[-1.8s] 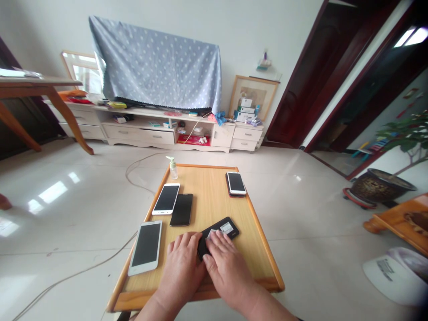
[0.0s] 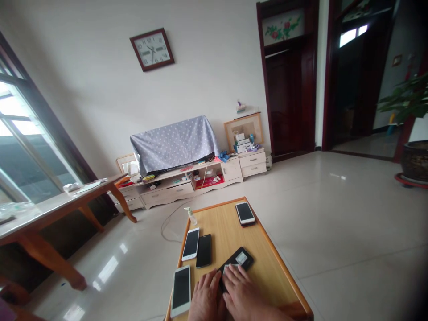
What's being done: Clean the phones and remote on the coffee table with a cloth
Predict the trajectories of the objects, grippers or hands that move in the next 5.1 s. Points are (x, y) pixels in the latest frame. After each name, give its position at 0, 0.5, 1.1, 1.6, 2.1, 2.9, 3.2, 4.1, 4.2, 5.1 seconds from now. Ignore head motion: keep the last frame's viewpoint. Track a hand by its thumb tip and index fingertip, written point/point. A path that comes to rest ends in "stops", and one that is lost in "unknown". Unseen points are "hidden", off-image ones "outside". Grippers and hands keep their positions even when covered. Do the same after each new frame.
black phone with white label: (234, 265) (234, 264) (228, 271) (229, 271) (230, 269) stops
small white cleaning cloth: (231, 267) (228, 266) (235, 250) (237, 251) (240, 254) (238, 256) (232, 272) (229, 265) (225, 270) (219, 270)
left hand: (224, 298)/(222, 274) (223, 294)/(223, 275) (224, 295)/(221, 275) (223, 294)/(221, 275) (224, 293)/(221, 274) (224, 292)/(220, 273) (224, 293)/(221, 274) (222, 296)/(221, 274) (220, 297)/(221, 274) (220, 301)/(214, 267)
right hand: (225, 294)/(220, 273) (223, 287)/(220, 272) (228, 264)/(227, 254) (232, 270)/(231, 256) (232, 276)/(232, 260) (232, 278)/(233, 264) (224, 300)/(222, 278) (222, 286)/(221, 271) (217, 297)/(213, 280) (211, 297)/(207, 288)

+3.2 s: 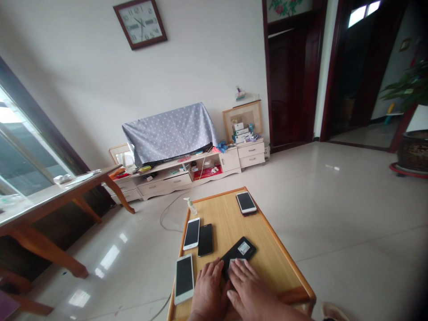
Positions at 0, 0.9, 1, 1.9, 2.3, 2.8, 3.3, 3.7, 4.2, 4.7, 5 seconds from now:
small white cleaning cloth: (236, 261) (233, 255) (229, 260) (224, 261) (223, 261) (224, 256) (226, 255) (240, 241) (245, 240) (247, 239) (230, 263)
left hand: (228, 282)/(225, 263) (227, 285)/(225, 264) (225, 286)/(225, 264) (224, 290)/(217, 257) (223, 287)/(218, 258) (224, 285)/(218, 256) (224, 284)/(220, 257) stops
right hand: (230, 289)/(226, 267) (227, 276)/(224, 261) (223, 288)/(217, 270) (216, 288)/(211, 278) (216, 283)/(212, 277) (219, 277)/(212, 266) (221, 276)/(214, 264) (230, 260)/(230, 248) (237, 259)/(236, 247) (238, 255)/(237, 245) (224, 293)/(218, 274)

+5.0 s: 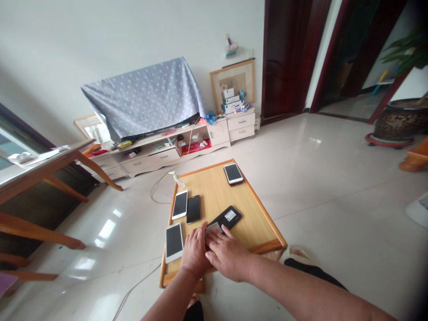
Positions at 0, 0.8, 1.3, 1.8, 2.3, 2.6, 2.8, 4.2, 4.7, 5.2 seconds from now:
small white cleaning cloth: (213, 229) (235, 211) (236, 210) (234, 208) (230, 206) (215, 222) (223, 214) (224, 219) (224, 224) (222, 226)
right hand: (206, 254)/(202, 239) (228, 227)/(228, 216) (229, 224)/(230, 215) (224, 224)/(224, 215) (221, 218)/(221, 212) (207, 239)/(202, 231) (214, 226)/(211, 223) (217, 238)/(214, 228) (219, 245)/(216, 232) (217, 248)/(214, 235)

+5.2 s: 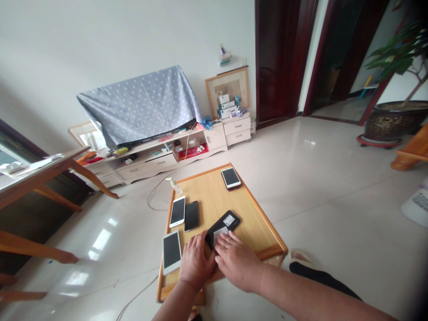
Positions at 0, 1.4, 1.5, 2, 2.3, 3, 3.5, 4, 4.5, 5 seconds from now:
black phone with white label: (223, 229) (222, 229) (223, 227) (224, 225) (217, 233) (222, 230) (215, 234) (211, 238) (207, 243) (206, 248)
small white cleaning cloth: (221, 233) (221, 220) (214, 227) (213, 227) (226, 211) (219, 220) (222, 221) (218, 227) (215, 231) (214, 235)
left hand: (213, 250)/(208, 232) (211, 251)/(207, 233) (210, 252)/(207, 233) (208, 251)/(208, 232) (211, 251)/(207, 232) (210, 251)/(207, 233) (209, 256)/(204, 235) (205, 261)/(201, 239) (201, 268)/(198, 246) (199, 279)/(197, 251)
right hand: (216, 257)/(213, 243) (213, 237)/(211, 228) (208, 246)/(205, 235) (206, 247)/(203, 233) (219, 224)/(216, 217) (212, 240)/(209, 229) (215, 239)/(213, 229) (214, 246)/(211, 234) (211, 250)/(208, 237) (208, 256)/(205, 244)

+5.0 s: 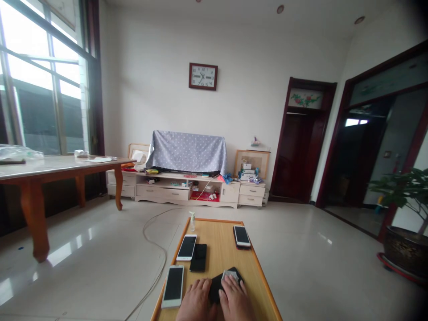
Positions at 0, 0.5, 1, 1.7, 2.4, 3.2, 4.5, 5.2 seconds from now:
small white cleaning cloth: (230, 276) (231, 278) (232, 278) (226, 274) (217, 281) (225, 274) (223, 275) (220, 285)
right hand: (222, 292)/(219, 281) (224, 296)/(220, 284) (226, 295)/(222, 283) (219, 292)/(217, 280) (214, 301)/(209, 288) (218, 293)/(217, 280) (216, 294)/(215, 281) (221, 293)/(216, 290)

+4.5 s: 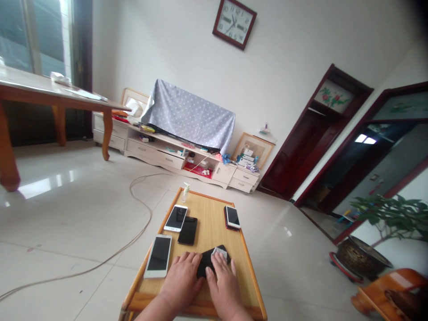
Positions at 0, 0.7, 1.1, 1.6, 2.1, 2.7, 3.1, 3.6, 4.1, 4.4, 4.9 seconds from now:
small white cleaning cloth: (219, 253) (215, 263) (215, 261) (219, 258) (219, 253) (214, 257) (213, 258) (215, 258) (212, 256) (213, 262) (216, 256)

